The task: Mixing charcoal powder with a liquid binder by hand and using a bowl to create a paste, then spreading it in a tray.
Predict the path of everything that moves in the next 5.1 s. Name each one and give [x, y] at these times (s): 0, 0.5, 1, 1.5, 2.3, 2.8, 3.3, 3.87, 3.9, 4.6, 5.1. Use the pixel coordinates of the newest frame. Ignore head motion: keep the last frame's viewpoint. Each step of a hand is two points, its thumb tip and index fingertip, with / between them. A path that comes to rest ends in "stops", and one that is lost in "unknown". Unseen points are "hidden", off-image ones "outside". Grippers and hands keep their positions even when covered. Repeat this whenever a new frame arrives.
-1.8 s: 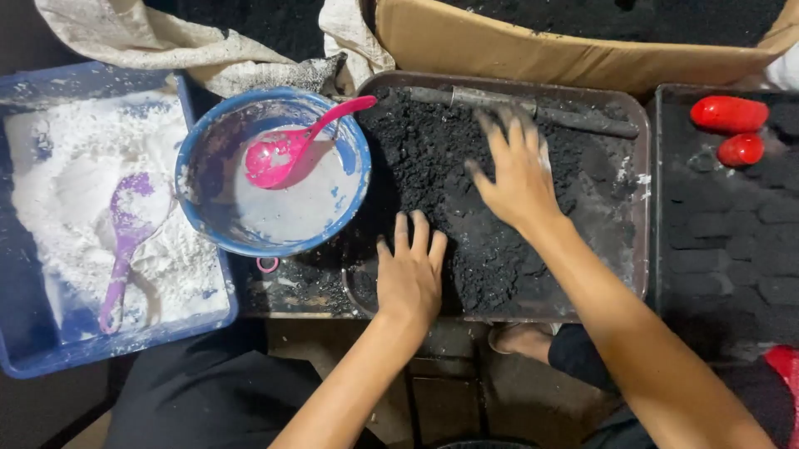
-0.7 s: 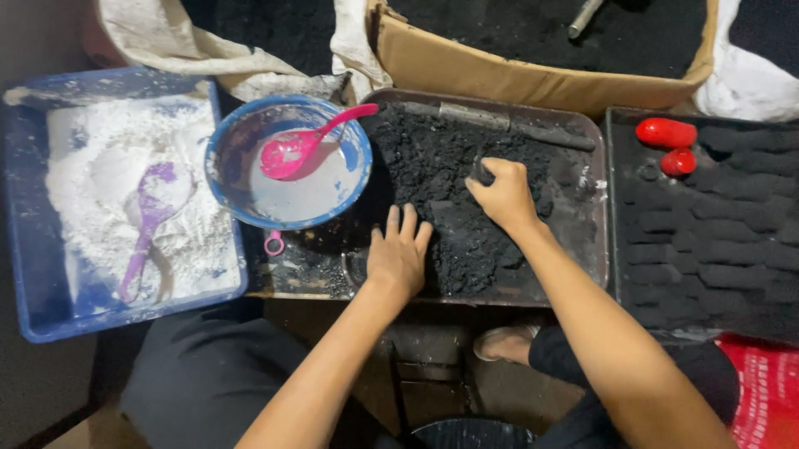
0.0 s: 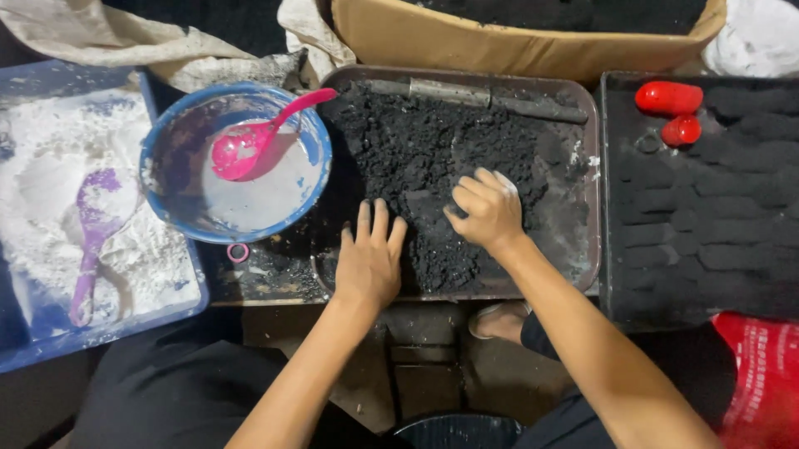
right hand: [442, 204]/[465, 210] [457, 161]/[475, 169] [447, 229]/[460, 234] [454, 174]/[468, 176] [477, 163]/[514, 141] [454, 174]/[470, 172] [444, 192]/[457, 186] [466, 155]/[477, 149] [468, 160]/[480, 151] [463, 191]/[476, 197] [454, 183]/[467, 190]

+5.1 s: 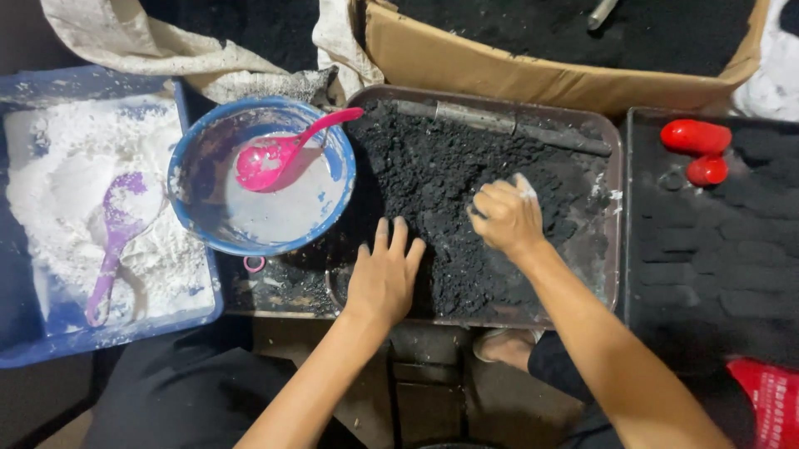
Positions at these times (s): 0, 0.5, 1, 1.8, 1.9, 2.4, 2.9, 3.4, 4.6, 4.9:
left hand: [407, 278]/[414, 248] [401, 280]/[411, 249] [404, 277]/[414, 248] [409, 273]/[418, 241] [407, 272]/[416, 241] [409, 273]/[414, 240] [409, 272]/[414, 239] [409, 270]/[412, 241] [407, 252]/[418, 218] [419, 251]/[419, 256]
right hand: [472, 208]/[484, 216] [487, 199]/[496, 182] [451, 278]/[460, 256] [440, 181]/[455, 184] [442, 178]/[456, 184] [480, 246]/[478, 223] [463, 251]/[467, 237] [448, 222]/[463, 224] [418, 184]/[434, 150] [366, 193]/[356, 173]

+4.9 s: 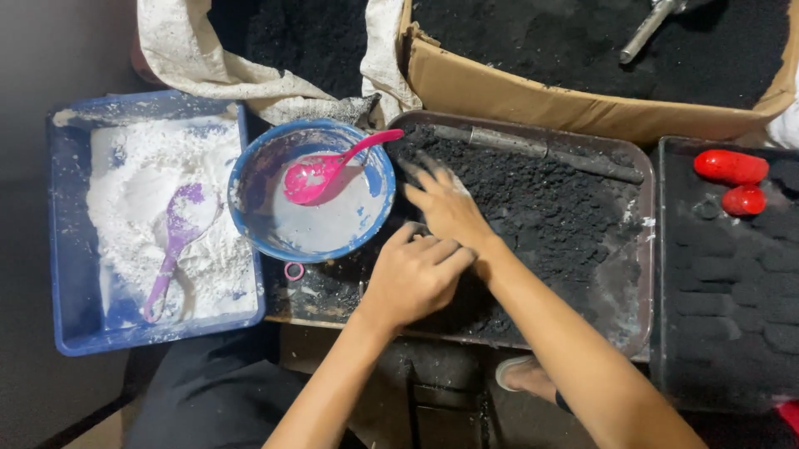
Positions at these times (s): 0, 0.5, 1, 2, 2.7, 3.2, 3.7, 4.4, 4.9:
left hand: [460, 260]/[459, 265] [464, 263]/[467, 259] [451, 258]/[455, 262] [467, 254]/[478, 252] [464, 268]/[490, 260] [459, 275]/[478, 262] [466, 285]/[489, 276] [457, 270]/[477, 262] [458, 278]/[469, 273]
right hand: [406, 208]/[397, 189] [466, 267]/[461, 241] [430, 267]/[440, 259] [461, 250]/[460, 219] [488, 265]/[493, 237] [443, 251]/[455, 250] [443, 207]/[457, 217] [472, 309]/[477, 262] [446, 269]/[457, 262]

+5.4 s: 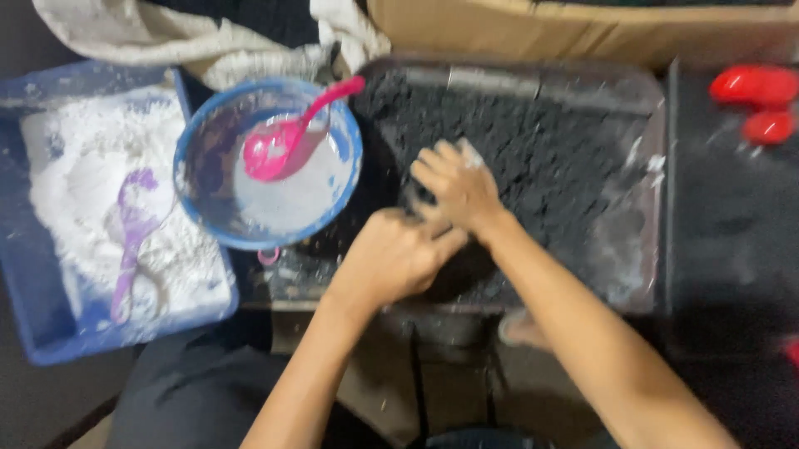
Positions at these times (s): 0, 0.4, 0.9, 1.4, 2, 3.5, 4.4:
left hand: [437, 247]/[454, 242] [436, 246]/[449, 246] [438, 255]/[447, 257] [450, 279]/[456, 281] [463, 289]/[476, 281] [438, 229]/[435, 193] [441, 250]/[460, 192]
right hand: [417, 206]/[413, 169] [447, 191]/[463, 139] [449, 238]/[477, 229] [449, 191]/[466, 190] [454, 162]/[472, 158] [516, 151]/[553, 117] [481, 184]/[495, 188]

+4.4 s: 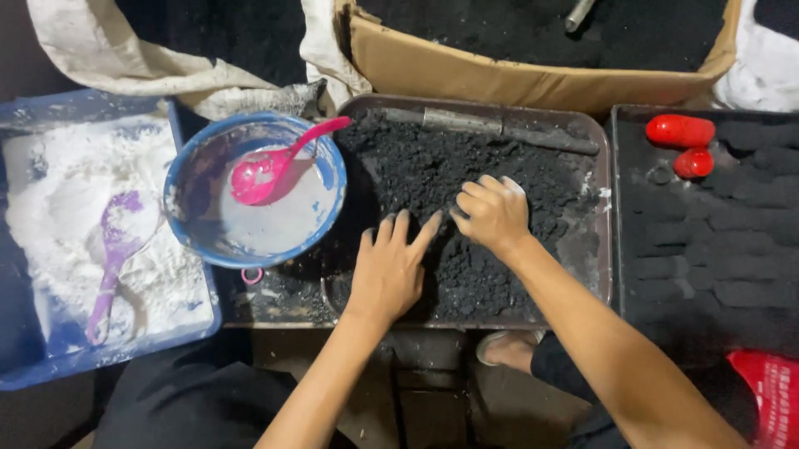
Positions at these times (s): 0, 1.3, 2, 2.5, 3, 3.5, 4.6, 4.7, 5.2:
left hand: [419, 268]/[436, 215] [412, 273]/[432, 219] [406, 256]/[419, 210] [416, 238]/[424, 211] [419, 234]/[421, 205] [415, 238]/[420, 217] [431, 231]/[432, 192] [428, 222]/[412, 185] [422, 197]/[380, 158]
right hand: [455, 209]/[468, 213] [458, 182]/[466, 182] [434, 159]/[442, 142] [436, 248]/[438, 221] [443, 262]/[455, 266] [434, 192]/[450, 191] [405, 221]/[406, 202] [412, 236]/[403, 215] [511, 177]/[537, 165]

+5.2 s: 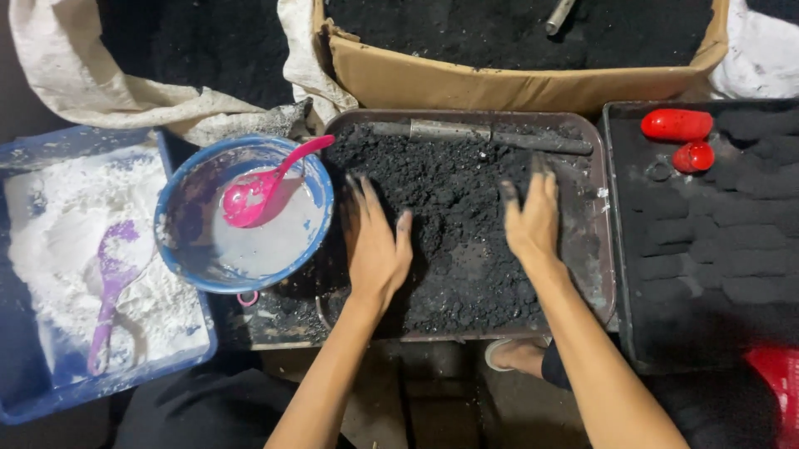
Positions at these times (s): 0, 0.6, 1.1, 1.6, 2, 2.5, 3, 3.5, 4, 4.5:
crumbly black charcoal mixture: [447, 218] [453, 221] [441, 220] [436, 242] [427, 242] [435, 239] [439, 234] [442, 232] stops
left hand: [408, 214]/[364, 177] [443, 199]/[423, 167] [428, 210]/[415, 185] [403, 276]/[403, 218] [399, 242]/[385, 201] [381, 261]/[382, 226] [378, 279]/[383, 247] [401, 306]/[389, 255] [399, 308]/[389, 257] [395, 312]/[388, 255]
right hand: [501, 186]/[527, 172] [460, 186]/[481, 165] [440, 196]/[450, 174] [417, 282]/[417, 243] [401, 279]/[398, 234] [400, 237]/[413, 245] [394, 216]/[405, 222] [404, 184]/[419, 185] [423, 222]/[439, 197] [437, 222]/[449, 229]

